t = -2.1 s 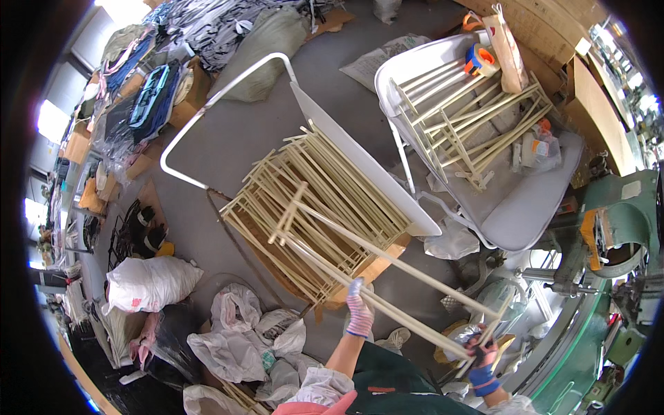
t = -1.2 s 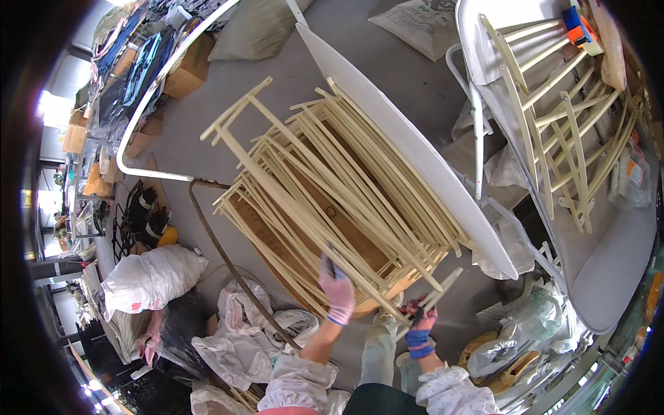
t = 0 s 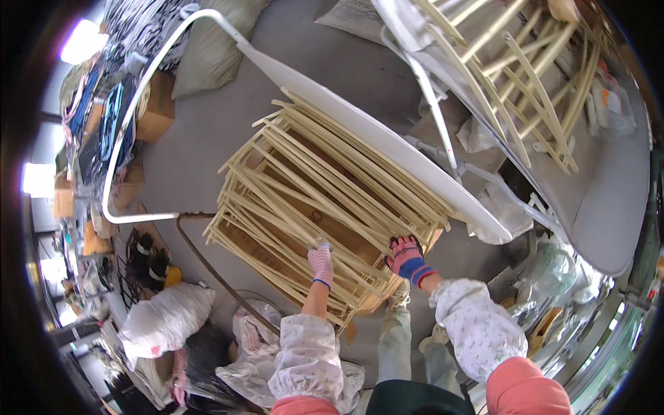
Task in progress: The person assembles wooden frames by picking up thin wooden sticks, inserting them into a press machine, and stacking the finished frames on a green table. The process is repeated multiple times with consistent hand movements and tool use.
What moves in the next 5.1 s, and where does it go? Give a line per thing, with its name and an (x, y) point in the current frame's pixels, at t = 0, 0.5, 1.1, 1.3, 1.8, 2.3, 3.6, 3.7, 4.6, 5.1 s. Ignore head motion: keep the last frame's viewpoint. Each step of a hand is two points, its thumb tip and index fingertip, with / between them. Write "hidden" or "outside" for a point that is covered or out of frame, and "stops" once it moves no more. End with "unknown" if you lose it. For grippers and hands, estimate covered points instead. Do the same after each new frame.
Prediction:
light green plastic strap: hidden hidden hidden hidden (602, 382) (602, 382) (578, 393) (576, 381) outside hidden
left hand: (326, 242)/(320, 242) (325, 241)/(303, 240) (320, 282)/(332, 277) (420, 310)/(429, 308) (531, 386)/(528, 376) outside outside unknown
right hand: (386, 259)/(396, 242) (395, 250)/(396, 237) (387, 280)/(384, 269) (418, 333)/(420, 321) (491, 413)/(491, 408) outside outside outside outside outside

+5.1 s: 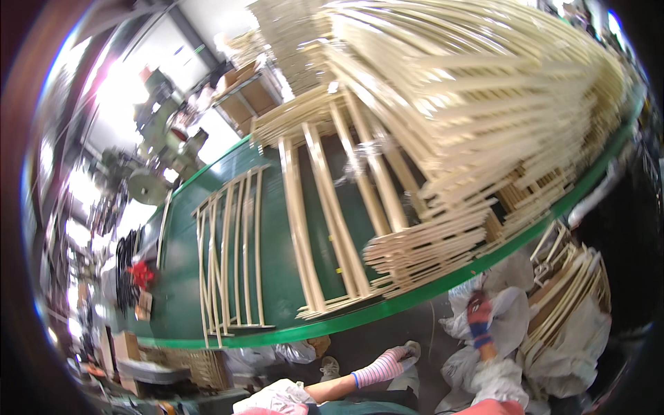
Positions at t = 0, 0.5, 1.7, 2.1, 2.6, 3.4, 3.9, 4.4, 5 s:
loose group of cream frames: (228, 257) (228, 257) (212, 261) (199, 280) stops
bundle of cream frames: (332, 213) (310, 217) (231, 246) (194, 263) (142, 354) stops
cream two-rod frame: hidden hidden (278, 219) (244, 233) (222, 264) (138, 270) (152, 387) outside outside
cream two-rod frame: hidden hidden (254, 216) (223, 235) (194, 275) (135, 240) (145, 380) outside outside
left hand: (415, 360)/(419, 355) (226, 306)/(209, 296) (220, 314)/(209, 306) (205, 317)/(194, 308) (203, 329)/(196, 320) (131, 330)/(111, 318) (159, 383)/(143, 382) outside outside
right hand: (468, 302)/(474, 294) (299, 212)/(311, 211) (256, 254)/(266, 235) (226, 262)/(239, 245) (251, 352)/(249, 338) (117, 275)/(123, 266) (105, 336)/(98, 325) outside outside

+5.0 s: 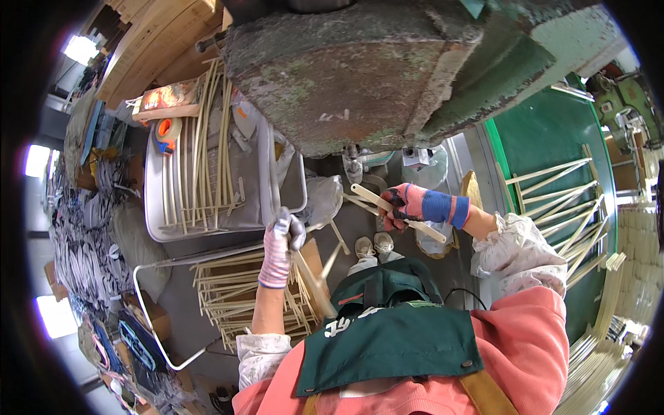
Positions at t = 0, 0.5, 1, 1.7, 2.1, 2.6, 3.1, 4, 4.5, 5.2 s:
cream two-rod frame: (301, 254) (343, 234) (360, 232) (362, 229) (349, 241) (332, 230) (292, 265) (275, 293) (270, 322) (368, 264)
cream two-rod frame: (399, 215) (393, 216) (397, 218) (412, 199) (413, 193) (413, 193) (392, 178) (375, 175) (383, 166) (383, 166)
left hand: (284, 210)/(299, 231) (358, 178)/(355, 186) (355, 169)/(361, 177) (360, 164)/(363, 173) (343, 169)/(348, 181) (307, 179)/(316, 185) (263, 243)/(278, 246) (226, 266)/(240, 262) (191, 357)/(194, 356) (428, 294)/(414, 268)
right hand: (390, 218)/(383, 216) (403, 246)/(390, 243) (412, 250)/(394, 249) (383, 155)/(367, 145) (384, 149)/(367, 141) (388, 149)/(372, 141) (381, 138)/(363, 140) (373, 172)/(364, 155) (337, 278)/(332, 273) (370, 248)/(370, 254)

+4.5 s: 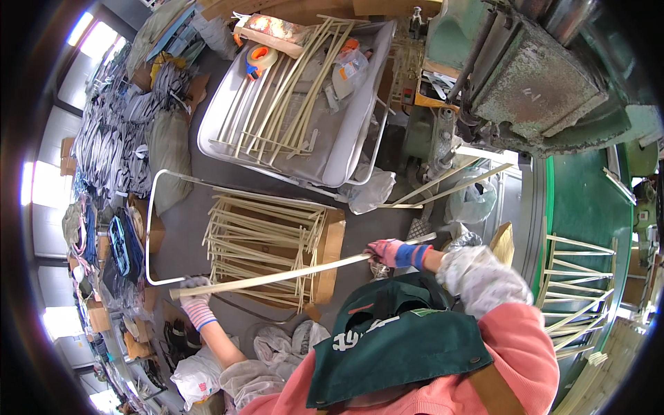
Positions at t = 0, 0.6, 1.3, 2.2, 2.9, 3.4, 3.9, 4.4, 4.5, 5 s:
cream two-rod frame: (285, 275) (407, 258) (421, 211) (402, 221) (424, 190) (420, 183) (414, 184) (420, 176) stops
cream two-rod frame: (451, 178) (451, 178) (472, 184) (464, 194) (471, 192) (472, 192) (476, 197) stops
left hand: (181, 275)/(186, 275) (453, 306)/(450, 276) (423, 216)/(426, 221) (399, 229)/(401, 236) (428, 199)/(427, 206) (424, 194)/(421, 198) (421, 190)/(420, 195) (425, 177)/(424, 186) stops
right hand: (369, 261)/(365, 254) (411, 246)/(408, 251) (478, 183)/(473, 169) (469, 189)/(461, 161) (472, 191)/(464, 160) (474, 192)/(467, 154) (470, 187)/(462, 154) (480, 198)/(470, 186) (480, 200)/(474, 201) (482, 197)/(476, 200)

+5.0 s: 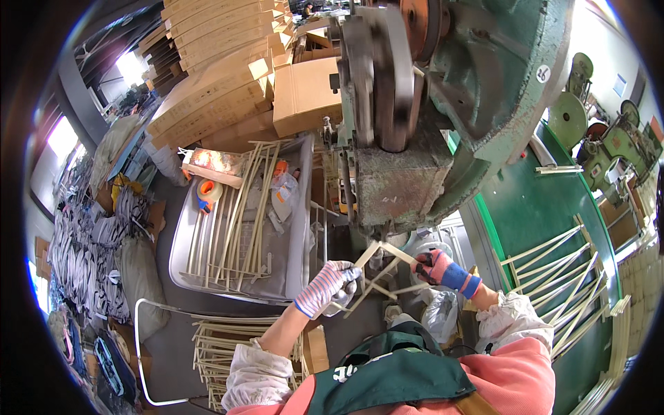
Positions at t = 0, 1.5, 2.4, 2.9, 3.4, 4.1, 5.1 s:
cream two-rod frame: (355, 270) (389, 382) (373, 283) (370, 301) (375, 296) (371, 292) (362, 289)
cream two-rod frame: (415, 266) (439, 348) (413, 280) (413, 273) (413, 273) (407, 286) (417, 272)
left hand: (358, 270)/(360, 277) (411, 359)/(410, 343) (382, 246)/(381, 251) (383, 271)/(380, 281) (377, 273)/(374, 264) (375, 262)/(372, 249) (378, 255)/(380, 249)
right hand: (417, 267)/(414, 271) (441, 336)/(432, 327) (407, 260)/(400, 255) (395, 248)/(391, 246) (398, 241)/(395, 240) (386, 254)/(383, 248) (384, 245)/(381, 259)

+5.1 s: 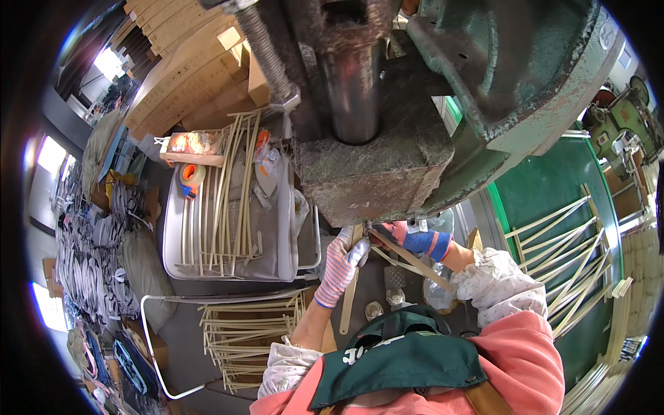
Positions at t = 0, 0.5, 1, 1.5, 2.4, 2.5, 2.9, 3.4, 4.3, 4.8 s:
cream two-rod frame: (351, 278) (354, 282) (352, 278) (347, 277) (352, 275) (342, 270) (330, 263) (329, 262) (328, 366) outside
cream two-rod frame: (411, 259) (411, 257) (410, 252) (406, 261) (401, 258) (406, 253) (413, 245) (415, 248) (416, 342) (434, 378)
left hand: (366, 239)/(369, 231) (367, 242)/(375, 237) (355, 237)/(357, 224) (362, 236)/(367, 230) (355, 282)/(356, 278) (342, 278)/(347, 284) (328, 268)/(329, 281) (327, 270)/(327, 282) (323, 383)/(308, 373) outside
right hand: (374, 225)/(372, 239) (377, 229)/(366, 235) (373, 225)/(370, 241) (374, 221)/(370, 240) (407, 264)/(401, 261) (414, 256)/(408, 254) (415, 245)/(413, 243) (416, 244)/(412, 246) (449, 338)/(445, 334) (464, 372)/(458, 372)

